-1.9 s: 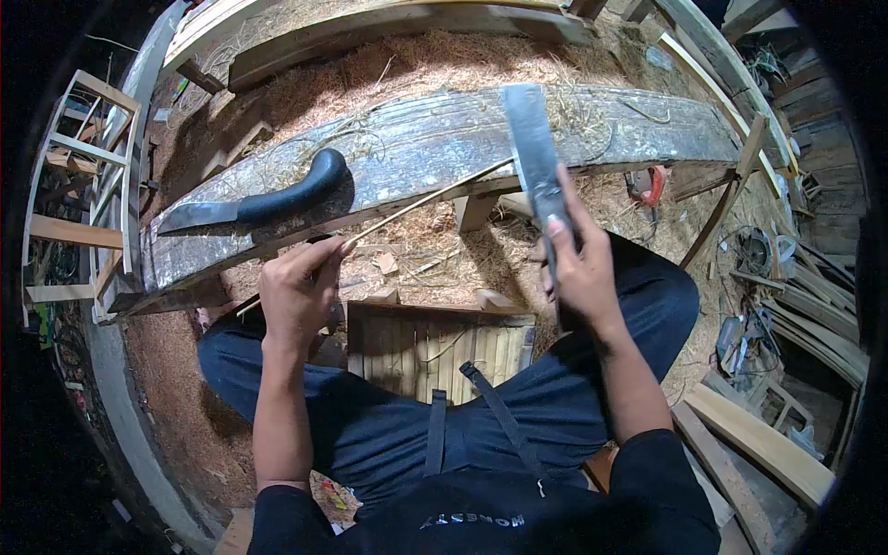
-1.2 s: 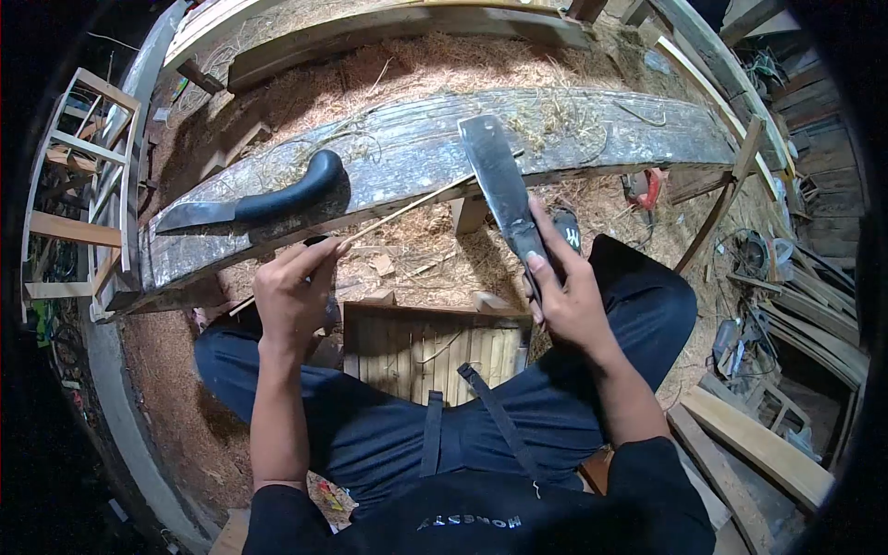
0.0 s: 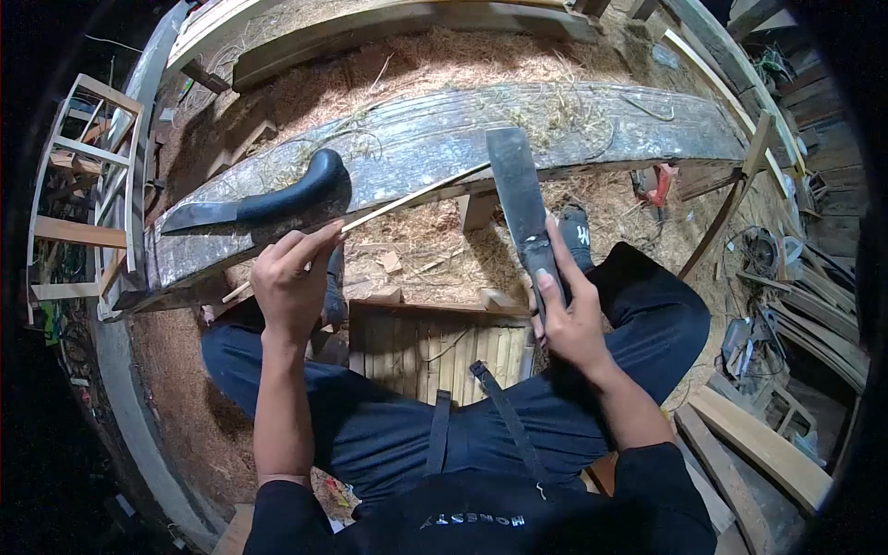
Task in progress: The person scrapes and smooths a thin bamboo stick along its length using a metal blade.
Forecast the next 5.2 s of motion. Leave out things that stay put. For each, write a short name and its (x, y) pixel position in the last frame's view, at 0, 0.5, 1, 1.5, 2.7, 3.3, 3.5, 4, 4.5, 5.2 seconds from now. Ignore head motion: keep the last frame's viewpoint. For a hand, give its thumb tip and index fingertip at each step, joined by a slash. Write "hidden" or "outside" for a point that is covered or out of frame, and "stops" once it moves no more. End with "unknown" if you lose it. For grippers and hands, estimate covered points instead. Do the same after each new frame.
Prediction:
square-tipped metal cleaver blade: (531, 241) (533, 230) (572, 198) (552, 199) (549, 203) (523, 211) (516, 216) (524, 215) (561, 198) (527, 209)
right hand: (542, 282)/(546, 227) (539, 275)/(542, 215) (574, 238)/(588, 187) (564, 233)/(572, 179) (549, 242)/(557, 186) (534, 249)/(538, 193) (532, 251)/(534, 195) (536, 248)/(542, 192) (571, 228)/(581, 177) (544, 246)/(553, 191)

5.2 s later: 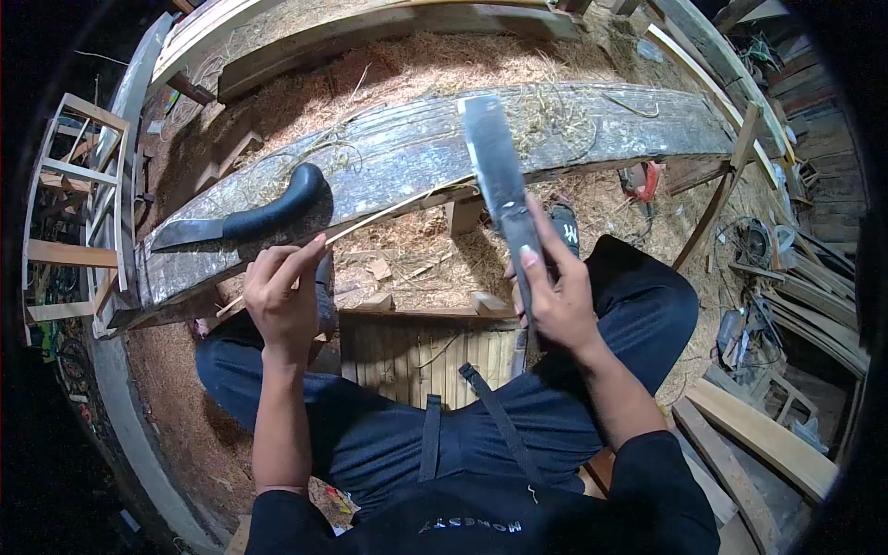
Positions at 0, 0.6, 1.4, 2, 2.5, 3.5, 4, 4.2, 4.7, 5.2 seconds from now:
thin bamboo stick: (364, 223) (364, 225) (371, 223) (360, 216) (431, 219) (456, 217) outside hidden outside outside
square-tipped metal cleaver blade: (509, 215) (504, 218) (474, 235) (532, 179) (601, 154) (625, 145) (621, 149) stops
left hand: (318, 254)/(319, 238) (322, 255)/(325, 240) (337, 250)/(331, 241) (325, 248)/(320, 241) (356, 260)/(350, 249) (482, 182)/(478, 174) unknown
right hand: (528, 252)/(535, 195) (515, 256)/(522, 200) (489, 270)/(487, 213) (521, 249)/(533, 216) (562, 176)/(566, 181) (596, 157)/(585, 160) (596, 157)/(591, 169) (597, 158)/(589, 163) (604, 158)/(596, 174) (599, 158)/(593, 176)

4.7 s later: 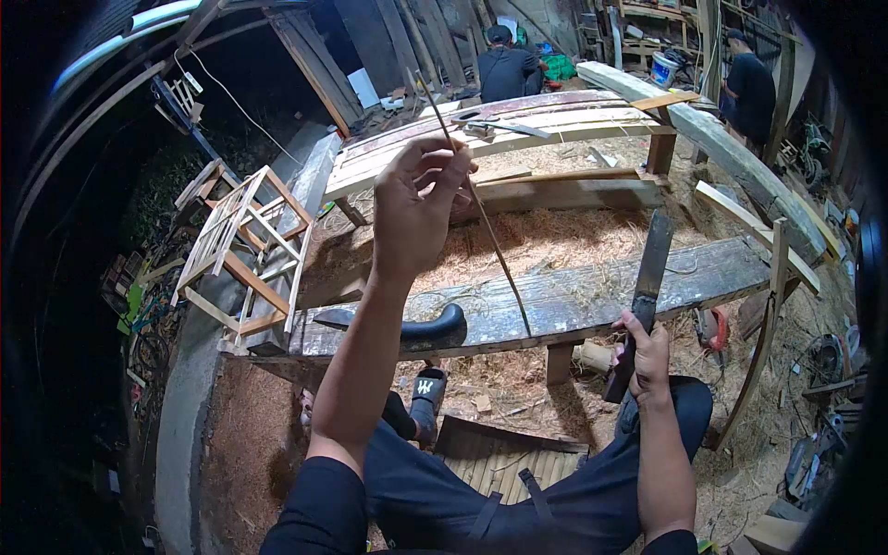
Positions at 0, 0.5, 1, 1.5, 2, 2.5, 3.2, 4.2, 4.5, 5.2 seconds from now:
thin bamboo stick: (476, 198) (464, 209) (462, 204) (461, 204) (463, 218) (456, 234) (446, 230) (445, 232) (444, 224) (439, 213)
square-tipped metal cleaver blade: (644, 304) (642, 305) (637, 306) (622, 308) (557, 244) (485, 261) (458, 230) (471, 253) (481, 270) (485, 271)
left hand: (468, 155)/(463, 152) (434, 122)/(435, 101) (428, 115)/(388, 66) (413, 105)/(411, 77) (421, 109)/(420, 96) (418, 121)/(416, 105) (408, 123)/(406, 112) (409, 121)/(404, 111) (419, 125)/(414, 117) (419, 151)/(415, 140)
right hand: (629, 310)/(626, 322) (627, 311)/(625, 323) (623, 314)/(622, 324) (617, 324)/(610, 327) (577, 306)/(580, 228) (504, 292)/(488, 237) (475, 261)/(449, 242) (479, 294)/(468, 257) (483, 311)/(484, 279) (487, 304)/(481, 287)

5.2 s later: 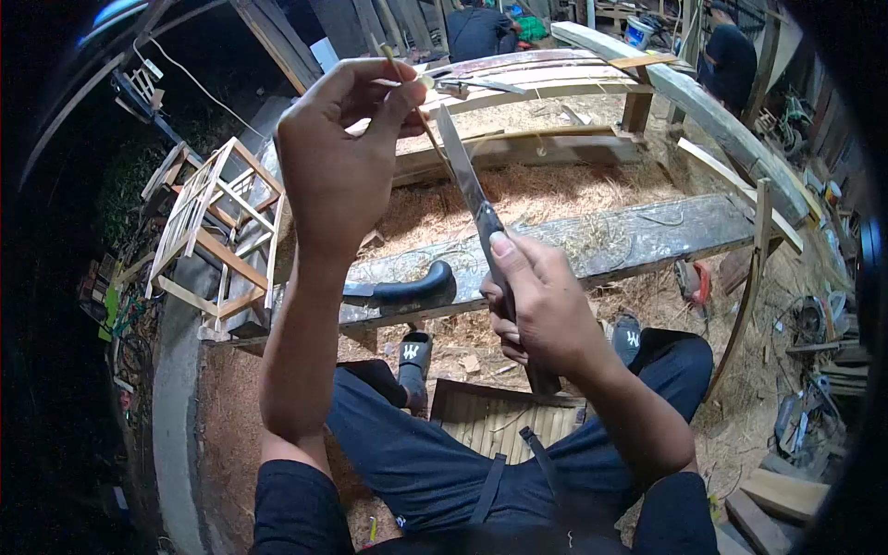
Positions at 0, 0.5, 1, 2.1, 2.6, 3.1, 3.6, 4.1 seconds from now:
thin bamboo stick: (440, 153) (448, 160) (445, 152) (445, 162) (450, 160) (451, 166) (452, 173) (434, 178)
square-tipped metal cleaver blade: (484, 218) (495, 239) (480, 208) (479, 243) (481, 236) (481, 242) (472, 251) (487, 238)
left hand: (417, 87)/(411, 77) (409, 91)/(409, 76) (417, 91)/(415, 74) (413, 94)/(408, 79) (420, 94)/(416, 75) (409, 93)/(405, 77) (423, 98)/(422, 78) (394, 111)/(392, 90)
right hand: (491, 251)/(478, 236) (508, 277)/(501, 259) (498, 272)/(491, 218) (488, 288)/(491, 250) (487, 265)/(494, 221) (487, 271)/(492, 235) (479, 282)/(481, 244) (495, 286)/(492, 247)

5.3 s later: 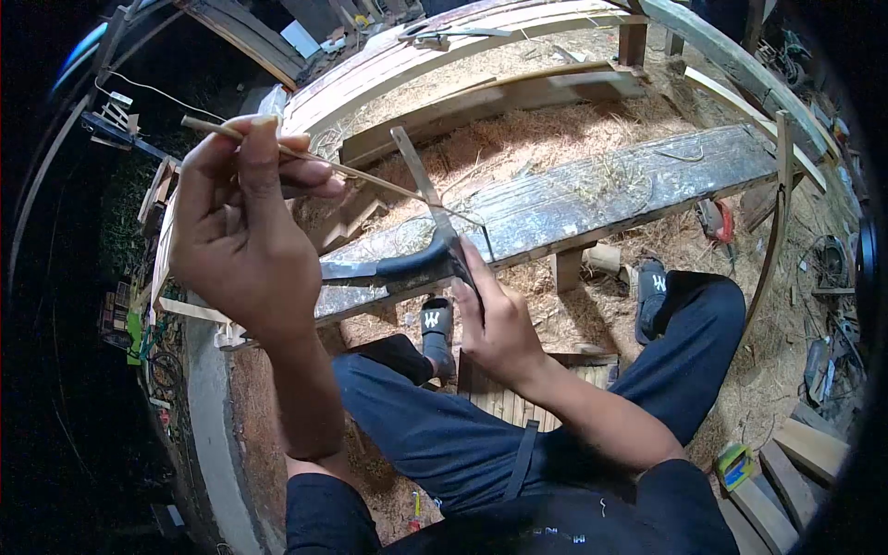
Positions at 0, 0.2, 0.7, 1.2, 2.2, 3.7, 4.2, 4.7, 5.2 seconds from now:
thin bamboo stick: (355, 173) (356, 180) (351, 180) (355, 183) (288, 190) (487, 190) (495, 198) (533, 249) (537, 232)
square-tipped metal cleaver blade: (447, 233) (447, 237) (466, 250) (479, 253) (503, 259) (654, 171) (661, 175) (669, 168) (634, 174)
left hand: (261, 131)/(268, 123) (261, 130)/(267, 122) (256, 138)/(262, 129) (255, 140)/(263, 128) (185, 184)/(196, 177) (374, 224)/(380, 212) (385, 232)/(385, 219) (472, 300)/(476, 298) (492, 306)/(501, 314)
right hand: (456, 285)/(468, 236) (453, 297)/(460, 253) (468, 298)/(478, 262) (482, 291)/(494, 259) (497, 271)/(506, 250) (638, 164)/(637, 168) (643, 165)/(644, 170) (643, 161)/(647, 168) (647, 175)/(615, 168)

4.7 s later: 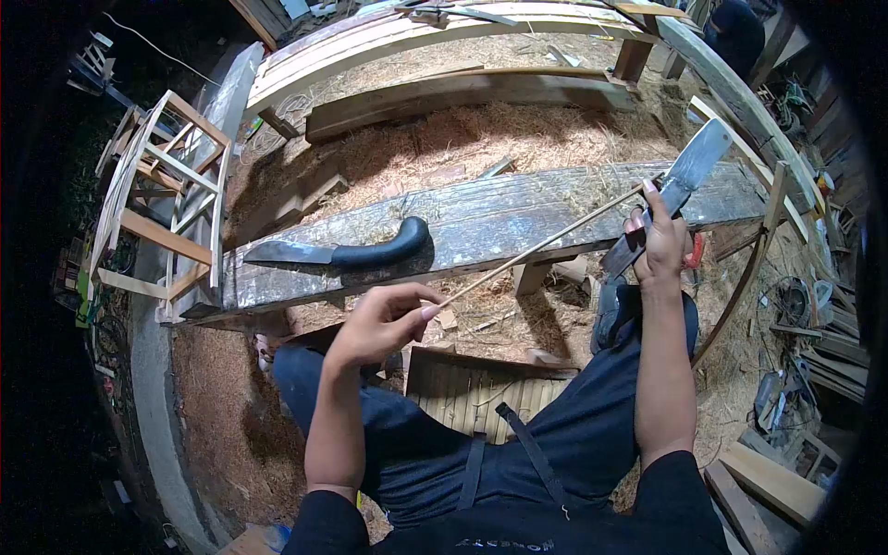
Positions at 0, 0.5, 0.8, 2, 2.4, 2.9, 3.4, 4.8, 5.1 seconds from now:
thin bamboo stick: (516, 259) (522, 241) (519, 236) (506, 260) (500, 280) (476, 328) (438, 374) (507, 266) (498, 263)
square-tipped metal cleaver blade: (672, 197) (639, 197) (559, 235) (511, 297) (517, 289) (523, 268) (512, 280) (508, 344) (497, 343)
left hand: (441, 310)/(445, 306) (461, 316)/(469, 325) (474, 311)/(482, 320) (474, 325)/(484, 338) (464, 360)/(471, 372) (428, 427)/(438, 442) (390, 472)/(402, 487) (477, 360)/(473, 370) (471, 359)/(479, 350)
right hand: (646, 184)/(648, 191) (655, 202)/(618, 186) (567, 271)/(557, 245) (521, 323)/(514, 293) (523, 316)/(520, 286) (527, 297)/(524, 269) (515, 305)/(511, 276) (523, 373)/(513, 336) (515, 370)/(505, 343)

